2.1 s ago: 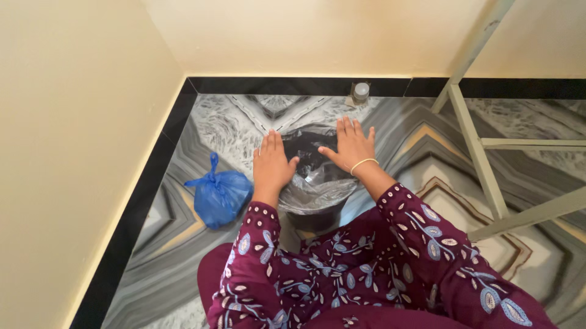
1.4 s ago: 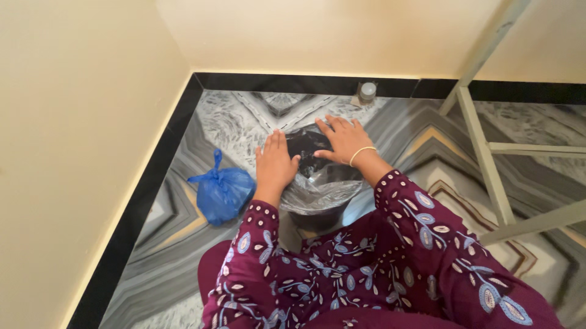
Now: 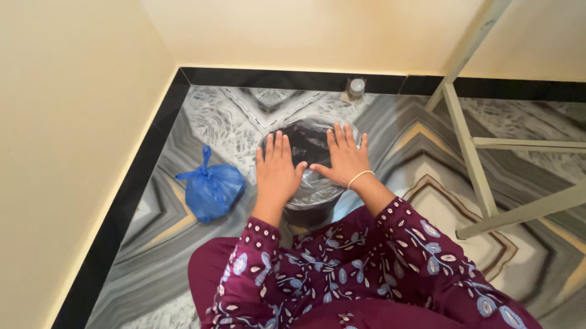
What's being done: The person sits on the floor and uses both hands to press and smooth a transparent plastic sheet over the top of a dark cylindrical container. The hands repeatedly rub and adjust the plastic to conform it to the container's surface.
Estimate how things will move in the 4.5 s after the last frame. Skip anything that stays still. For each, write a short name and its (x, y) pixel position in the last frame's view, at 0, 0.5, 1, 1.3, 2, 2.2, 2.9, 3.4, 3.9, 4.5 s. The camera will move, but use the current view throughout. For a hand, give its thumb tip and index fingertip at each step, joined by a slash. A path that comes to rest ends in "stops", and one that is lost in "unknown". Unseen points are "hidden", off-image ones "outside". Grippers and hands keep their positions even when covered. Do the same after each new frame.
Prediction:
left hand: (304, 164)/(282, 136) (302, 169)/(278, 141) (314, 174)/(288, 145) (308, 174)/(288, 149) (315, 173)/(287, 146) (298, 151)/(269, 126) (295, 158)/(270, 131) (300, 148)/(273, 124) (302, 143)/(282, 118) (300, 144)/(282, 116)
right hand: (312, 168)/(331, 129) (310, 179)/(331, 138) (313, 177)/(328, 141) (311, 178)/(328, 141) (314, 161)/(330, 123) (315, 161)/(331, 123) (311, 142)/(323, 106) (313, 147)/(326, 110) (311, 144)/(326, 108) (306, 152)/(303, 112)

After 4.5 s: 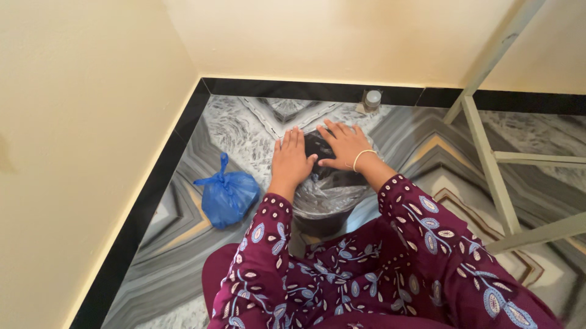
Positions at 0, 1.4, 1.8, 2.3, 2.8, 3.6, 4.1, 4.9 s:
left hand: (315, 157)/(299, 129) (318, 178)/(292, 151) (332, 189)/(310, 163) (326, 191)/(312, 162) (321, 188)/(310, 163) (321, 190)/(307, 168) (314, 157)/(289, 134) (312, 164)/(289, 138)
right hand: (322, 165)/(320, 126) (332, 184)/(346, 147) (332, 183)/(344, 147) (328, 193)/(335, 164) (331, 197)/(335, 166) (328, 178)/(340, 140) (328, 176)/(342, 139) (328, 162)/(339, 124)

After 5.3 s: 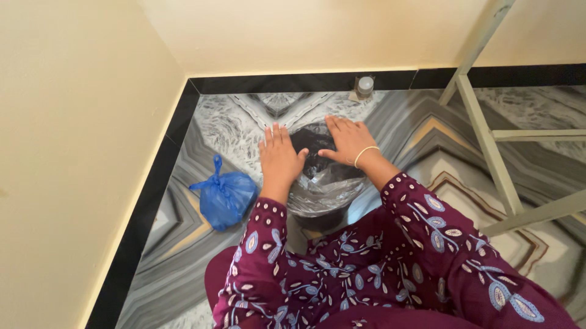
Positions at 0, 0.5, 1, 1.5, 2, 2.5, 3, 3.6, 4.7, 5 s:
left hand: (305, 152)/(281, 127) (304, 148)/(283, 124) (305, 148)/(283, 126) (310, 163)/(278, 137) (311, 172)/(283, 148) (309, 172)/(285, 150) (322, 192)/(311, 165) (328, 191)/(313, 167) (320, 200)/(313, 178) (323, 200)/(313, 179)
right hand: (320, 154)/(329, 115) (320, 152)/(328, 115) (325, 172)/(342, 131) (325, 170)/(342, 130) (329, 163)/(341, 128) (323, 179)/(333, 146) (324, 180)/(332, 148) (339, 191)/(328, 176) (328, 160)/(340, 125) (329, 166)/(340, 128)

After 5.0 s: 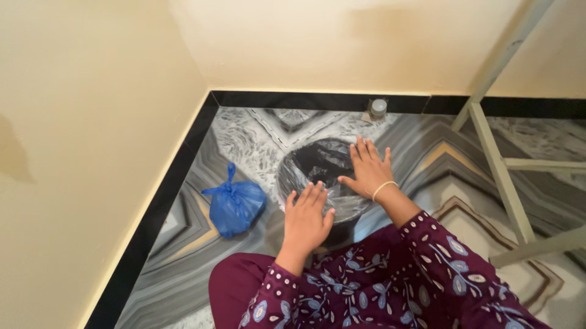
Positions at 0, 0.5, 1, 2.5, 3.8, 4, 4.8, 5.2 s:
left hand: (332, 211)/(324, 190) (315, 184)/(294, 159) (316, 188)/(294, 160) (316, 161)/(298, 139) (326, 164)/(313, 134) (327, 164)/(313, 133) (313, 178)/(290, 154) (313, 178)/(289, 154)
right hand: (340, 180)/(353, 144) (340, 180)/(354, 144) (335, 164)/(343, 130) (333, 162)/(335, 132) (335, 155)/(335, 134) (335, 171)/(341, 140) (335, 171)/(342, 139) (339, 175)/(344, 151)

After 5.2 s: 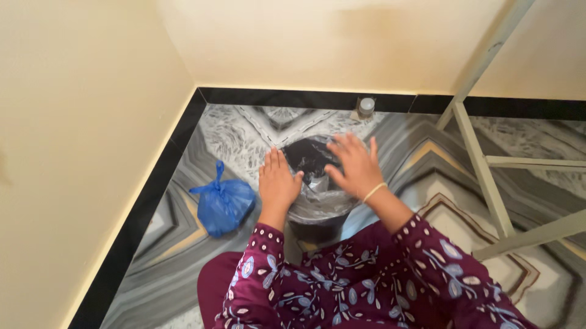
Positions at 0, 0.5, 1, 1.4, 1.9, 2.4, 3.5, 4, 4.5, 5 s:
left hand: (301, 173)/(277, 150) (298, 165)/(283, 145) (328, 190)/(316, 173) (322, 192)/(318, 178) (327, 207)/(319, 194) (328, 205)/(320, 202) (307, 180)/(290, 155) (307, 180)/(287, 153) (300, 165)/(276, 139) (299, 162)/(275, 138)
right hand: (328, 170)/(332, 146) (320, 190)/(329, 162) (325, 190)/(326, 165) (329, 197)/(325, 177) (328, 198)/(324, 182) (331, 206)/(339, 205) (319, 208)/(317, 188) (324, 174)/(335, 135) (326, 174)/(336, 136) (326, 165)/(331, 124)

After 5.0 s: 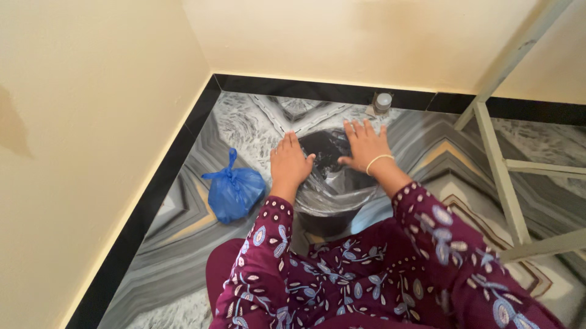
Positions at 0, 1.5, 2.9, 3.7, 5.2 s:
left hand: (313, 156)/(290, 130) (326, 159)/(307, 124) (316, 167)/(291, 142) (329, 181)/(306, 156) (333, 188)/(321, 163)
right hand: (339, 161)/(347, 120) (344, 163)/(362, 130) (336, 179)/(358, 146) (340, 187)/(362, 153) (338, 164)/(356, 131)

